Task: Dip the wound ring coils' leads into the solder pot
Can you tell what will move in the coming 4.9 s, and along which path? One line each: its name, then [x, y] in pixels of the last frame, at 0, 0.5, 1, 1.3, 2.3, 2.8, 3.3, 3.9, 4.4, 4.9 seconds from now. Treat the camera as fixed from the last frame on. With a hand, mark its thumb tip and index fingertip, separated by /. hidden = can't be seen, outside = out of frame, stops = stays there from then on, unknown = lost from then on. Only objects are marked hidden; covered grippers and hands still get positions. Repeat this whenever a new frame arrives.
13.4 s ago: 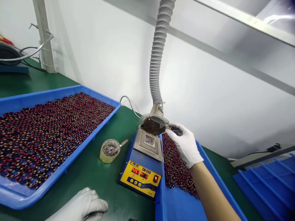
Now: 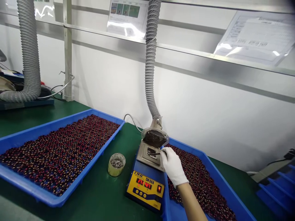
flat metal scraper: [157, 153] [158, 155] [122, 163] [117, 168] [118, 175] [114, 180] [117, 183] [118, 175] [118, 177] [123, 171]
yellowish solder dross cup: [117, 165] [117, 165] [117, 165] [116, 164] [112, 171] [111, 174] [112, 174] [110, 177] stops
right hand: [162, 151]/[161, 153] [165, 154]/[163, 154] [126, 159]/[124, 161] [119, 168]/[119, 166] [124, 177]/[121, 175] [120, 185]/[117, 180] [128, 195]/[124, 186] [128, 180]/[126, 176] [125, 180]/[122, 179] [131, 171]/[129, 173]

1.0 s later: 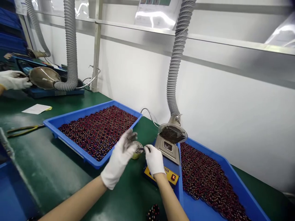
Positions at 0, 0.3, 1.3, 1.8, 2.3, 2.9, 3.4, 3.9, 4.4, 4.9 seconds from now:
flat metal scraper: [142, 149] [138, 152] [139, 158] [135, 161] [137, 164] [139, 158] [139, 160] [143, 155] [138, 158] [138, 164]
yellowish solder dross cup: [136, 150] [135, 149] [132, 154] [132, 156] [132, 156] [131, 157] [132, 158] [131, 157] stops
right hand: [146, 147]/[144, 148] [139, 153]/[138, 152] [144, 160]/[141, 159] [140, 166]/[137, 162] [147, 175]/[142, 168] [147, 163]/[145, 161] [145, 162]/[142, 162] [150, 157]/[147, 158] [143, 153]/[140, 156] [147, 165]/[144, 171]

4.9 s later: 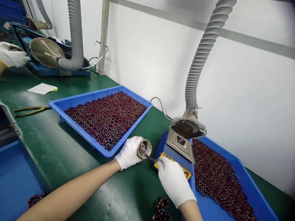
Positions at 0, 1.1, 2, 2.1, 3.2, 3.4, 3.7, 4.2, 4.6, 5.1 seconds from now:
flat metal scraper: [151, 158] [148, 151] [157, 152] [157, 152] hidden hidden hidden hidden hidden hidden
yellowish solder dross cup: [144, 149] [146, 152] [168, 154] stops
wound ring coil: hidden hidden [160, 204] [161, 202] [233, 185] [242, 187] [233, 183] [223, 177] [215, 173] [217, 175]
left hand: [148, 153]/[145, 141] [147, 156]/[146, 143] [159, 211]/[163, 211] [161, 199]/[162, 201] [244, 190]/[251, 184] [236, 184]/[249, 186] [234, 186]/[247, 181] [219, 174]/[230, 168] [226, 180]/[234, 170] [229, 179]/[238, 181]
right hand: [161, 161]/[156, 165] [155, 151]/[152, 149] unknown

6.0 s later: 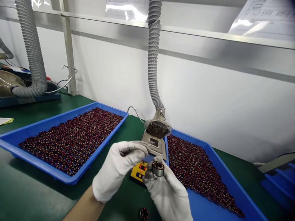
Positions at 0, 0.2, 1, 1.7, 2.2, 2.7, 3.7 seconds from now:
wound ring coil: [158, 168] [157, 169] [161, 161] [156, 169] [155, 167] [154, 167] [161, 135]
left hand: [154, 160]/[154, 154] [155, 165]/[159, 161] [147, 158]/[150, 152] [154, 157]/[152, 151] [150, 148]/[147, 141] [146, 146]/[147, 142] unknown
right hand: [163, 168]/[161, 158] [165, 169]/[162, 158] [159, 166]/[166, 162] [152, 172]/[158, 175] [150, 172]/[157, 175] [149, 172]/[156, 176] [155, 134]/[156, 134]

